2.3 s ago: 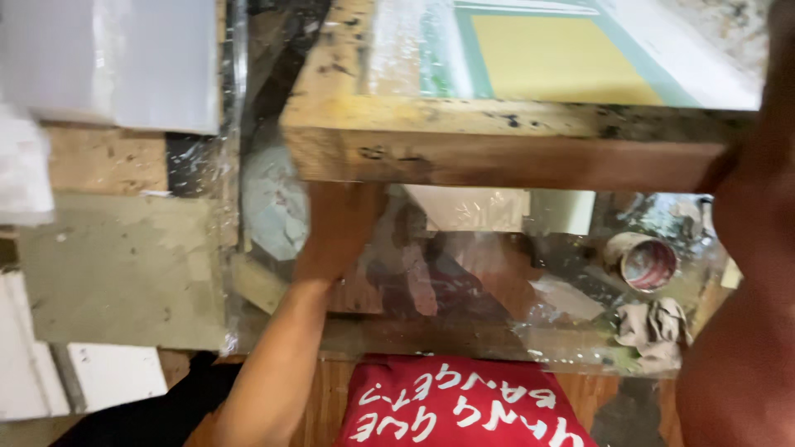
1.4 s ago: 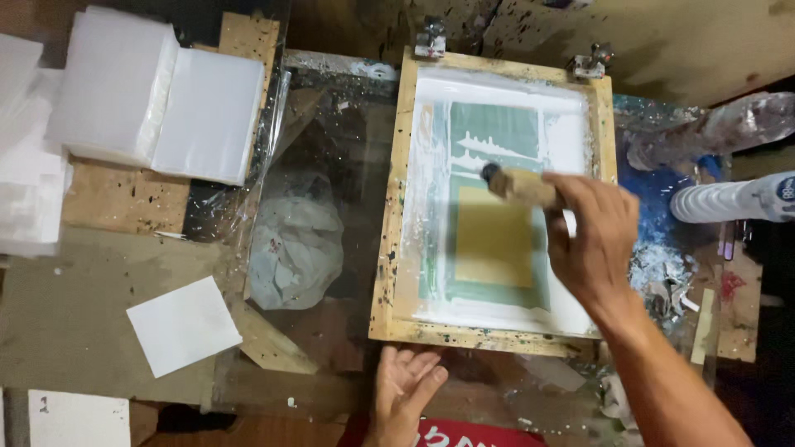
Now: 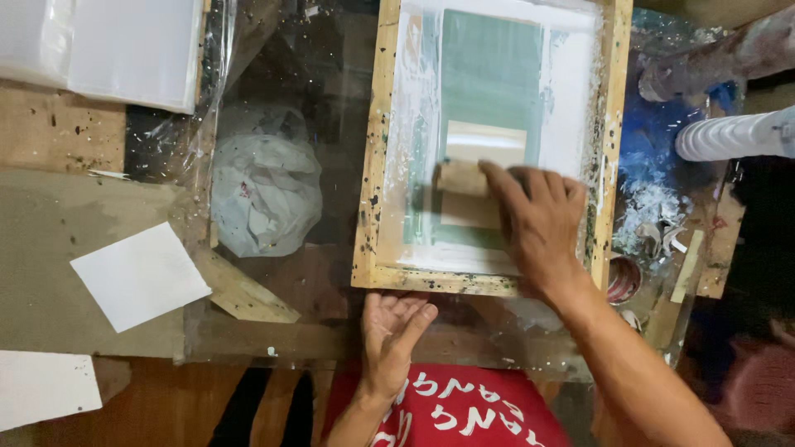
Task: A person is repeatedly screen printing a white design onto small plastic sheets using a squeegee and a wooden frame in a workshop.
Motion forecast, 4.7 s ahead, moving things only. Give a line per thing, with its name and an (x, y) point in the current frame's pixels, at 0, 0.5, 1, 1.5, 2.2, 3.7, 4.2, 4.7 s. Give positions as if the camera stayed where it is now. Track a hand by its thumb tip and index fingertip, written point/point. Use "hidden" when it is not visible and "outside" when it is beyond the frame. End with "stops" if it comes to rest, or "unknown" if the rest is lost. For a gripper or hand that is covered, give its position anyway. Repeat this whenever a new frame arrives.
wooden screen printing frame: (494, 134) (484, 134) (484, 135) (480, 134) (475, 147) (534, 79) (532, 79) (542, 101)
wooden squeegee: (487, 180) (476, 197) (466, 193) (479, 121) (470, 136) hidden hidden hidden
left hand: (430, 318)/(401, 312) (416, 293)/(403, 283) (422, 281)/(406, 284) (420, 283)/(403, 286) (413, 294)/(401, 289) (396, 123)/(424, 153) (379, 178)/(385, 172) (111, 293)/(59, 293)
right hand: (503, 192)/(490, 167) (497, 217)/(486, 173) (483, 210)/(471, 177) (493, 158)/(482, 99) (487, 160)/(478, 121) (726, 191)/(728, 165) (710, 232)/(706, 220) (614, 255)/(601, 229)

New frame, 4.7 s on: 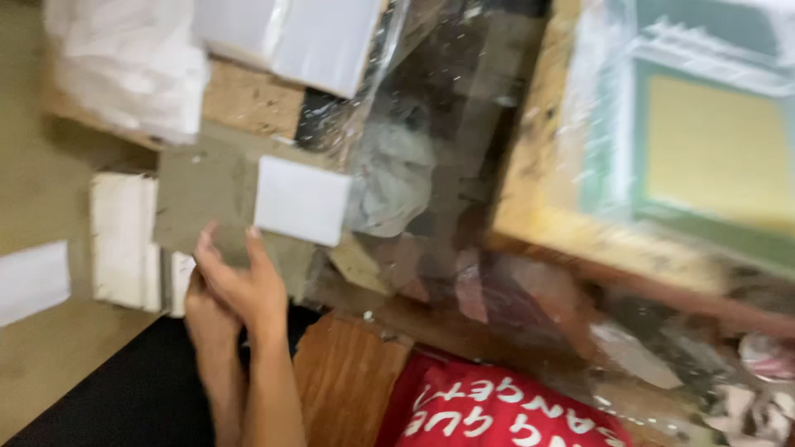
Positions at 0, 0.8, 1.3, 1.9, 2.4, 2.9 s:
wooden screen printing frame: (696, 124) (620, 163) (623, 163) (623, 165) (618, 163) (613, 163)
wooden squeegee: hidden (657, 2) (590, 263) (632, 146) (581, 249) (598, 175)
small plastic sheet: (302, 200) (159, 257) hidden hidden hidden hidden
left hand: (262, 240)/(231, 232) (515, 344)/(492, 298) (514, 332)/(494, 297) (516, 331)/(494, 310) (509, 306)/(499, 294) (517, 302)/(500, 298)
right hand: (761, 315)/(748, 282) (684, 41)/(678, 1) (616, 275)/(604, 244) (656, 162)/(651, 131) (609, 275)/(597, 229) (610, 193)/(607, 157)

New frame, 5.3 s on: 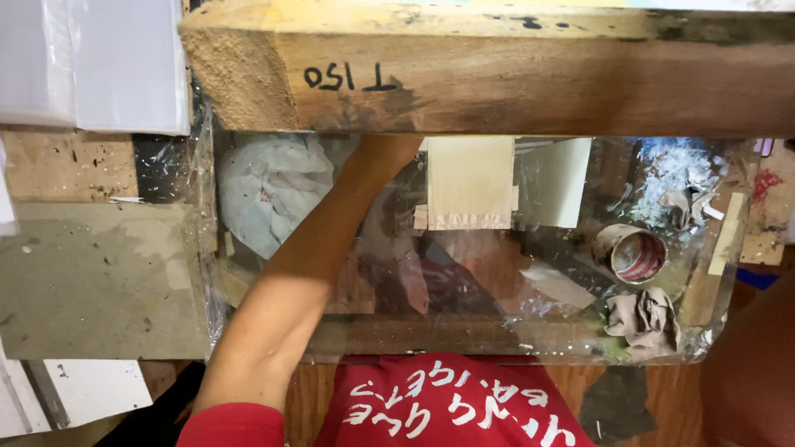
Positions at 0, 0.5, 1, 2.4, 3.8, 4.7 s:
wooden screen printing frame: hidden (529, 46) (494, 97) (462, 112) (459, 128) (455, 125)
wooden squeegee: hidden hidden (641, 175) (454, 50) (447, 84) (450, 215)
left hand: (431, 119)/(432, 119) (405, 178)/(407, 182) (100, 307)/(43, 315) (410, 323)/(387, 287) (409, 283)/(397, 281) (414, 283)/(403, 286)

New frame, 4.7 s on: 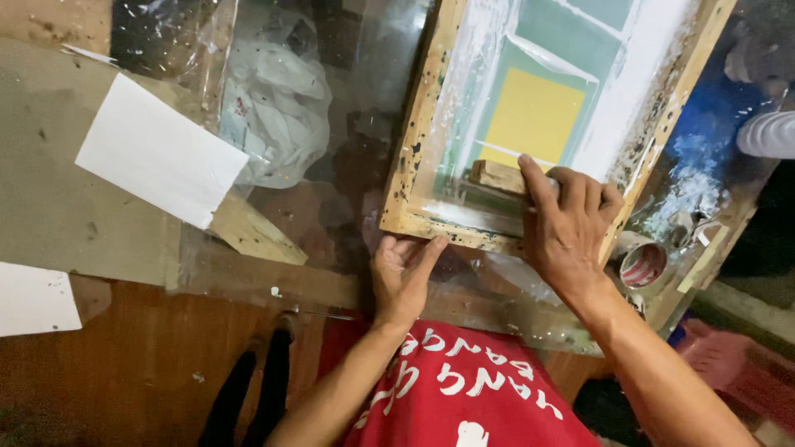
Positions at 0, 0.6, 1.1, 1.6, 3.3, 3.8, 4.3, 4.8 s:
wooden screen printing frame: (549, 87) (553, 92) hidden hidden outside (713, 1) (754, 27) (571, 79)
wooden squeegee: (515, 184) (565, 42) hidden hidden hidden hidden outside (650, 183)
small plastic sheet: hidden hidden hidden hidden (147, 153) (172, 184) hidden hidden
small plastic sheet: hidden hidden hidden hidden (530, 149) (531, 172) (526, 186) hidden
left hand: (451, 246)/(430, 245) (442, 255)/(417, 252) (569, 154)/(554, 123) (476, 83)/(472, 100) (63, 185)/outside (483, 205)/(485, 153) (488, 206)/(469, 174) (454, 307)/(399, 258)
right hand: (532, 205)/(525, 167) (580, 83)/(581, 26) unknown

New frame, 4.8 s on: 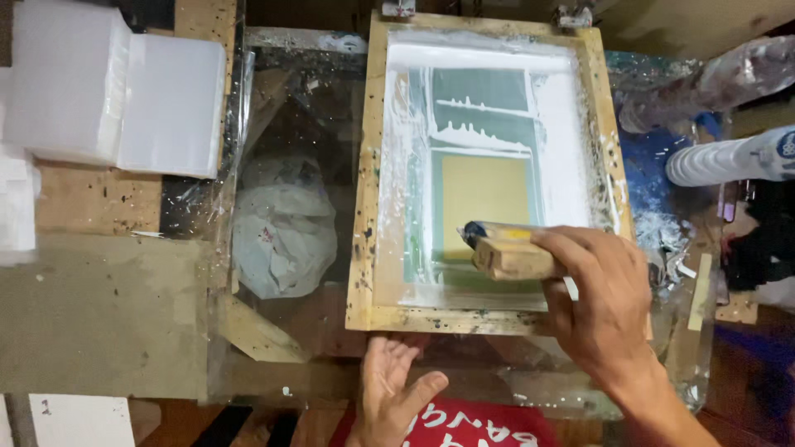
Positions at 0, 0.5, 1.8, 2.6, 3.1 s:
wooden screen printing frame: (487, 174) (479, 179) (477, 188) stops
wooden squeegee: (524, 252) (465, 51) (472, 134) (461, 248) (465, 205)
left hand: (433, 385)/(390, 346) (433, 361)/(413, 334) (434, 353)/(410, 342) (428, 326)/(415, 326) (428, 329)/(415, 328)
right hand: (565, 281)/(544, 242) (479, 73)/(475, 54) (495, 151)/(481, 131) (482, 250)/(463, 223) (481, 236)/(465, 189)

